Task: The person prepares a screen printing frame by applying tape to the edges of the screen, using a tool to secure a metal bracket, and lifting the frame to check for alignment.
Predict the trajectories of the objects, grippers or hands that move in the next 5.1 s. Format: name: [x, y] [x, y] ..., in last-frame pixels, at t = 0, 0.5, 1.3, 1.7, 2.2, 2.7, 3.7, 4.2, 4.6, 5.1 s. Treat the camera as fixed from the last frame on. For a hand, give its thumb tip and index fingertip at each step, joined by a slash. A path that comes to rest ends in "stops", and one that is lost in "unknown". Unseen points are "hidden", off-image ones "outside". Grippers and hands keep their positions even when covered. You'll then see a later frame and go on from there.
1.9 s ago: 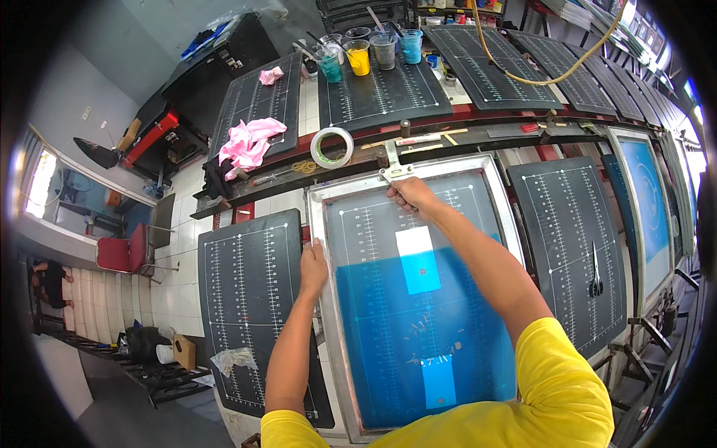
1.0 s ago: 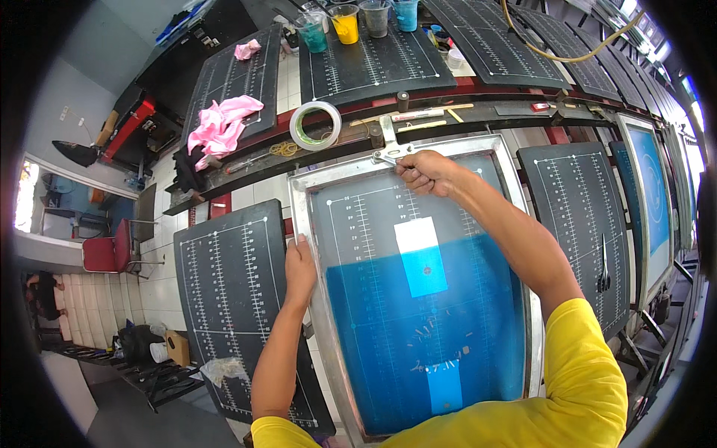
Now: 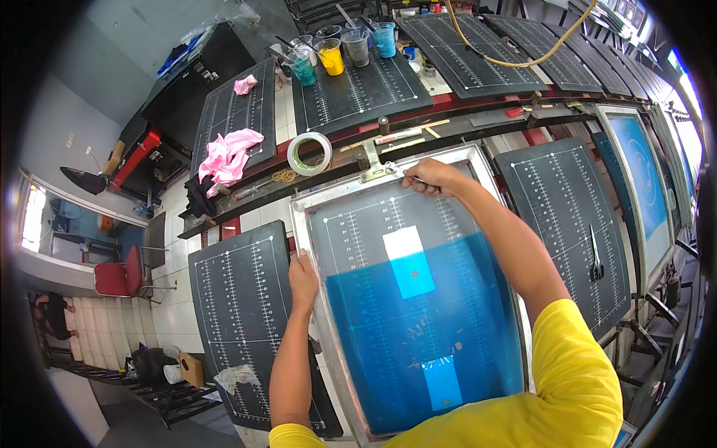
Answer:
silver wrench: [408, 177] [411, 178] [398, 181] [403, 191] [540, 270] [540, 319] [546, 237] [511, 134] [490, 134] [486, 136]
blue printing screen with faint small lettering: [412, 291] [415, 291] [414, 291] [411, 295] [414, 298] [422, 309] [418, 299] [418, 292] [413, 285] [412, 281]
left hand: [301, 250]/[307, 254] [303, 251]/[306, 254] [303, 251]/[308, 256] [302, 250]/[307, 256] [311, 290]/[299, 278] [337, 391]/[337, 385] [319, 345]/[320, 339] [366, 215]/[359, 203] [455, 152]/[455, 151] [456, 152]/[458, 152]
right hand: [406, 173]/[406, 187] [408, 174]/[408, 189] [397, 180]/[396, 187] [398, 182]/[391, 190] [533, 275]/[536, 274] [534, 324]/[534, 324] [548, 226]/[541, 230] [513, 125]/[505, 133] [495, 123]/[486, 133] [488, 125]/[483, 136]

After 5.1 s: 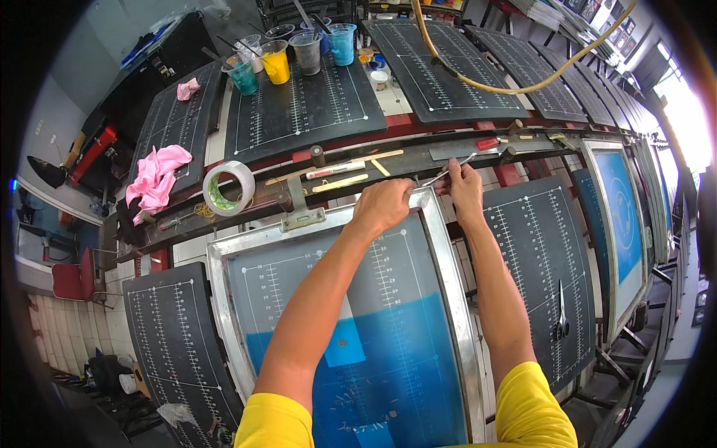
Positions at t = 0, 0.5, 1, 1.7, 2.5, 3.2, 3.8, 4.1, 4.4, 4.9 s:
silver wrench: [447, 171] [442, 169] [431, 181] [449, 161] [231, 219] [218, 233] [203, 240] [204, 250] [270, 282] [415, 328]
left hand: [407, 192]/[410, 190] [410, 189]/[411, 185] [410, 193]/[411, 188] [399, 190]/[400, 182] [214, 237]/[221, 234] [215, 237]/[225, 233] [226, 239]/[232, 228] [232, 240]/[233, 230] [235, 240]/[233, 226] [221, 237]/[223, 235]
right hand: [451, 159]/[443, 171] [456, 149]/[438, 168] [467, 147]/[450, 165] [500, 147]/[472, 153] [239, 201]/[236, 204] [218, 228]/[217, 227] [176, 218]/[195, 230] [176, 214]/[195, 232] [175, 217]/[191, 229] [349, 307]/[354, 305]

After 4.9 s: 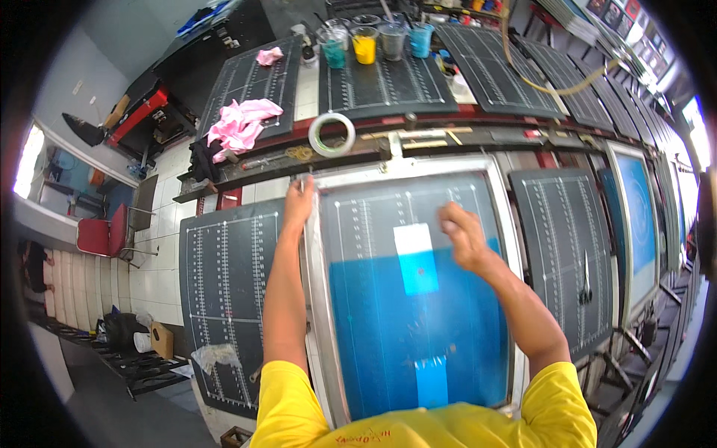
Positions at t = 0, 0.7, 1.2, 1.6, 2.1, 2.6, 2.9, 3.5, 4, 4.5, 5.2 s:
silver wrench: [482, 265] [576, 312] [572, 319] stops
blue printing screen with faint small lettering: [414, 289] [448, 355] [444, 366] [443, 373] [440, 380] [461, 415] [510, 436] [647, 397] hidden [643, 409] hidden
left hand: [312, 179]/[307, 181] [321, 386]/[322, 382] [320, 387]/[322, 382] [318, 385]/[322, 381] [320, 386]/[327, 388] [319, 390]/[326, 390] [341, 410]/[346, 406] [458, 388]/[447, 375] [589, 337]/[570, 342] [637, 308]/[626, 306] [609, 414]/[607, 406]
right hand: [448, 224]/[448, 226] [556, 335]/[556, 329] [523, 354]/[519, 345] [526, 350]/[524, 341] [525, 349]/[519, 347] [527, 356]/[519, 362] [548, 375]/[539, 378] [597, 387]/[590, 383] [611, 409]/[603, 409] [594, 444]/[590, 440] outside

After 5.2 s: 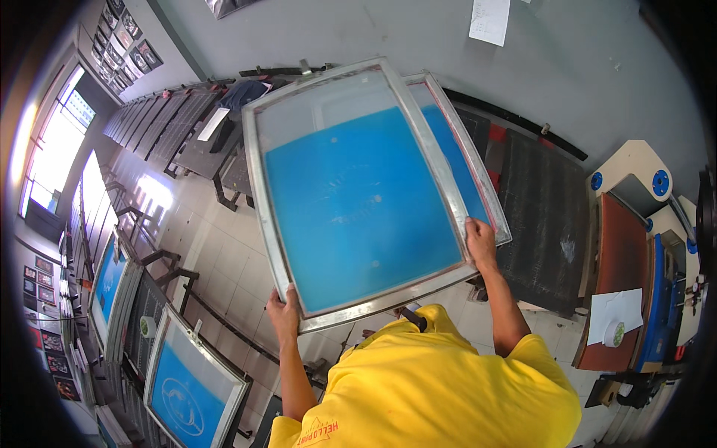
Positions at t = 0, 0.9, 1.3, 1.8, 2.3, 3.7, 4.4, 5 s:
blue printing screen with faint small lettering: [350, 193] [394, 169] [380, 180] [385, 182] [382, 186] [241, 185] hidden hidden
blue printing screen with ring and scooter design: [193, 390] [193, 390] [193, 390] [193, 390] [193, 390] [186, 405] [193, 396] [182, 420]
left hand: [291, 284]/[289, 285] [344, 244]/[333, 251] [345, 244]/[332, 247] [351, 240]/[336, 242] [349, 258]/[335, 256] [254, 408]/[255, 410] [245, 408]/[249, 407] [248, 429]/[251, 429]
right hand: [470, 219]/[467, 226] [499, 199]/[496, 206] [492, 201]/[504, 195] [491, 199]/[505, 194] [480, 185]/[486, 176] [165, 332]/[165, 329] [161, 330]/[167, 324] [141, 339]/[146, 333]

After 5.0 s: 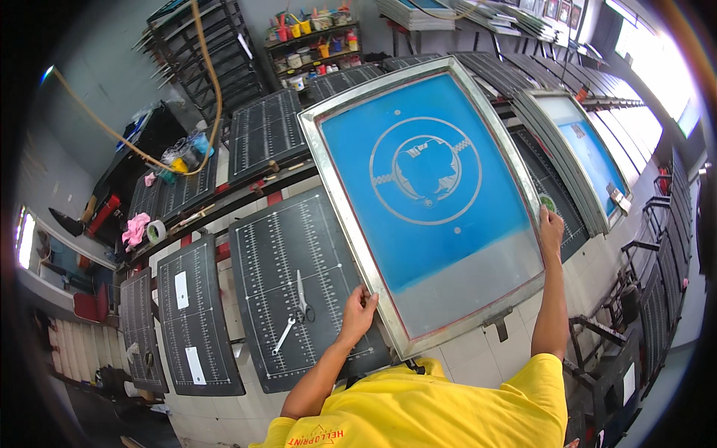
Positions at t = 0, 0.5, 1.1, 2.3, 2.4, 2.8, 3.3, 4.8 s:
blue printing screen with ring and scooter design: [430, 199] [323, 215] [207, 238] [214, 263] [215, 262] [219, 263] [211, 259] [147, 275]
left hand: [374, 295]/[372, 291] [246, 314]/[249, 300] [119, 296]/[131, 298] [86, 262]/[90, 282] [86, 260]/[90, 281] [88, 251]/[91, 273] [71, 241]/[72, 261] [194, 395]/[206, 377]
right hand: [542, 206]/[542, 213] [491, 243]/[483, 248] [314, 322]/[309, 313] [268, 400]/[263, 395] [270, 400]/[265, 396] [272, 401]/[267, 398] [274, 396]/[267, 385] [133, 207]/[140, 179]

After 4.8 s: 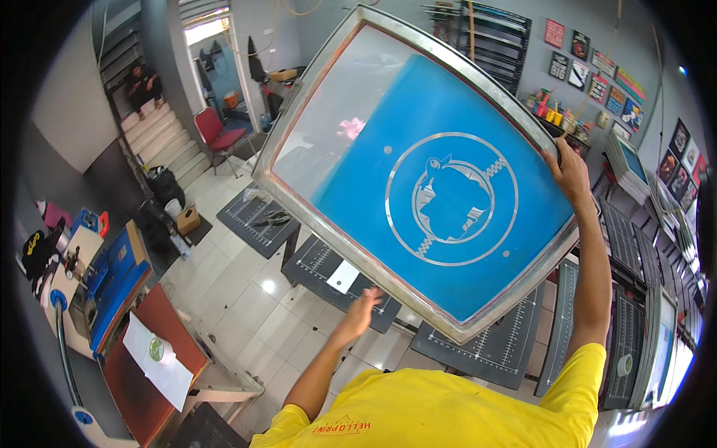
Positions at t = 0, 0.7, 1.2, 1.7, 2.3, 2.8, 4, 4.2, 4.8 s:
blue printing screen with ring and scooter design: [419, 174] [342, 228] [360, 244] [373, 231] [391, 228] [496, 215] hidden hidden [545, 253]
left hand: [364, 291]/[376, 287] [260, 280]/[272, 280] [274, 260]/[275, 258] [295, 234]/[291, 230] [314, 226]/[313, 220] [394, 190]/[396, 175] [589, 105]/[598, 92] [584, 109]/[593, 93] [451, 183]/[461, 161]
right hand: [545, 152]/[555, 146] [449, 240]/[448, 240] [447, 280]/[447, 275] [447, 290]/[448, 285] [456, 303]/[460, 299] [519, 364]/[532, 363] unknown

